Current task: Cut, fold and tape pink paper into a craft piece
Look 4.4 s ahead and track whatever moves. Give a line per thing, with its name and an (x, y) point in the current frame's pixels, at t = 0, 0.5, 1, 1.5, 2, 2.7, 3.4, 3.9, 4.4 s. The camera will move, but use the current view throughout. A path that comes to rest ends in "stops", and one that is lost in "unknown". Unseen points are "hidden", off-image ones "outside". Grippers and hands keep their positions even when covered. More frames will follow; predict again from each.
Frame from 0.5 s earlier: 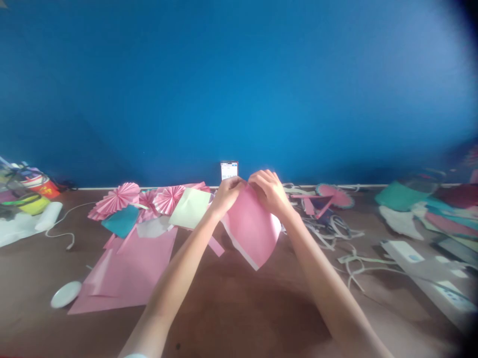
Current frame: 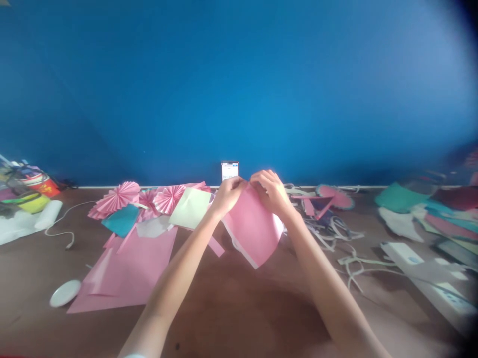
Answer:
pink paper square with taped edge: (252, 226) (253, 223) (251, 226) (251, 220) (252, 221) (244, 216) (247, 226) (254, 229) (247, 224)

